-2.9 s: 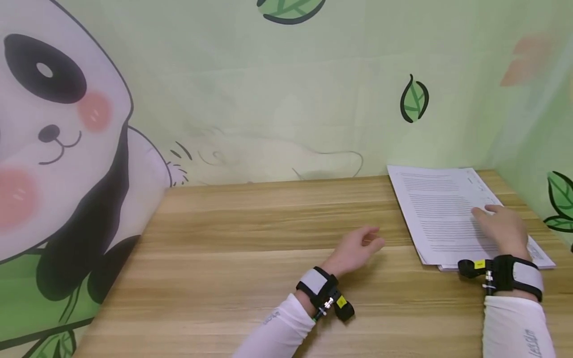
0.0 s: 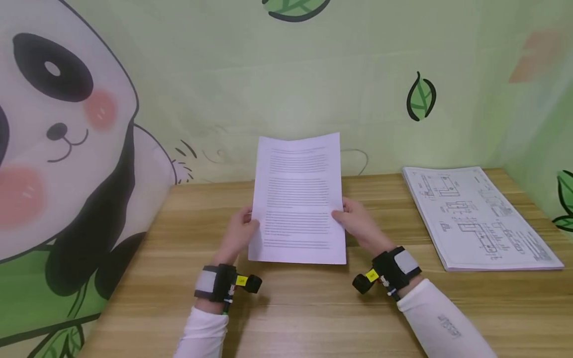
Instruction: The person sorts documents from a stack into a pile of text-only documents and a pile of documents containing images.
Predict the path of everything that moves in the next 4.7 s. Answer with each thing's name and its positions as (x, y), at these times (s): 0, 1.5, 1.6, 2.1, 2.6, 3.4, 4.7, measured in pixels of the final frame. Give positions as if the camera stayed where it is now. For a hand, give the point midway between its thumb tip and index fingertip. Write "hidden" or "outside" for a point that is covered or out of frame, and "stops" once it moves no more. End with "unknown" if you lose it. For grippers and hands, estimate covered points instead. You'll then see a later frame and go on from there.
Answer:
full-page text sheet: (298, 199) (250, 226) stops
left hand: (257, 210) (214, 232) (214, 232) (211, 227) (226, 213) (290, 207) (385, 233)
right hand: (323, 202) (283, 218) (285, 219) (286, 221) (331, 200) (432, 178) (474, 207)

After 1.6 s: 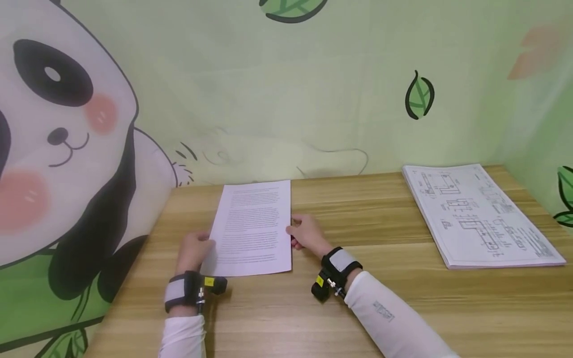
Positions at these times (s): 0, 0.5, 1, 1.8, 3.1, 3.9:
technical drawing sheet: (474, 214) (474, 214) (474, 214) (474, 214) (467, 213) (429, 210)
left hand: (215, 234) (212, 229) (226, 215) (291, 208) (386, 232) (398, 225)
right hand: (285, 220) (287, 221) (332, 200) (432, 176) (475, 205) (452, 198)

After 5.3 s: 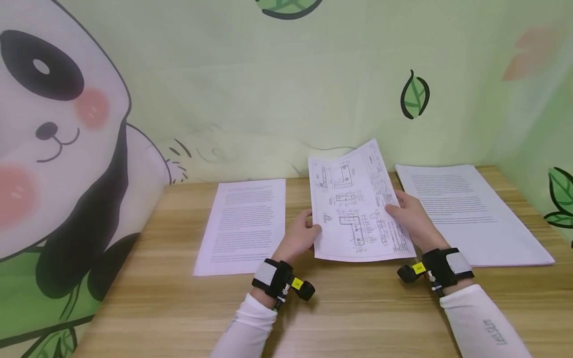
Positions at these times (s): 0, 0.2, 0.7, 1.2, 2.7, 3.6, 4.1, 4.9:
technical drawing sheet: (355, 206) (350, 212) (348, 217) stops
partly filled text sheet: (466, 213) (466, 213) (466, 213) (466, 213) (458, 212) (447, 211) (447, 211) (430, 208)
left hand: (314, 215) (308, 220) (306, 227) (302, 225) (352, 231) (401, 236) (404, 233) (385, 225)
right hand: (377, 194) (372, 199) (372, 204) (370, 201) (466, 205) (464, 205) (463, 203) (447, 198)

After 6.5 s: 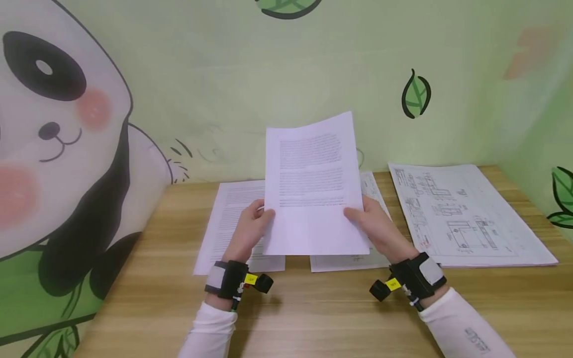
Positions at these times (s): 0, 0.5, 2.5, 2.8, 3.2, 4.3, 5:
partly filled text sheet: (313, 186) (273, 197) (244, 223) stops
left hand: (271, 204) (233, 211) (212, 216) (230, 211) (238, 210) (323, 204) (389, 228)
right hand: (334, 199) (300, 210) (289, 220) (313, 203) (357, 192) (434, 189) (468, 203)

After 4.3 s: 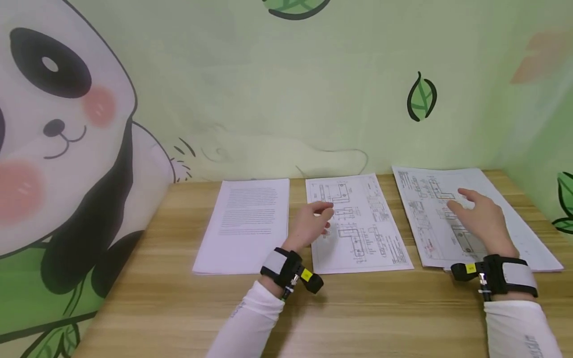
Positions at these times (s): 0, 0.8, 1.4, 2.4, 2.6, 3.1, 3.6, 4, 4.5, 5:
technical drawing sheet with red stamp: (457, 217) (457, 217) (446, 216) (418, 192) (403, 184) (366, 194) (352, 209) (350, 217) stops
left hand: (326, 206) (393, 231) (405, 235) (368, 216) (356, 212) (325, 214) (311, 219) (309, 225) stops
right hand: (438, 192) (473, 207) (461, 203) (440, 188) (421, 184) (392, 187) (377, 201) (374, 205) stops

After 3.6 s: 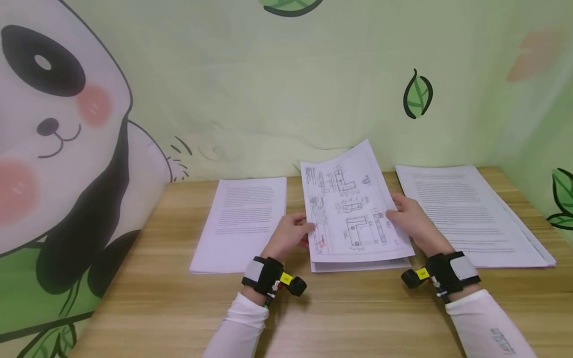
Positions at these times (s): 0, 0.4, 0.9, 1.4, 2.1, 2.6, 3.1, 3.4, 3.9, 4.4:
technical drawing sheet with red stamp: (352, 207) (350, 215) stops
dense text sheet: (461, 214) (461, 214) (461, 214) (461, 214) (461, 214) (461, 214) (458, 214) (449, 212) (433, 208) (410, 183)
left hand: (310, 218) (307, 224) (307, 224) (305, 221) (329, 212) (374, 221) (396, 235) (406, 236) (393, 229) (364, 210)
right hand: (375, 199) (372, 203) (377, 211) (374, 208) (420, 189) (458, 198) (465, 206) (463, 206) (450, 203) (437, 181)

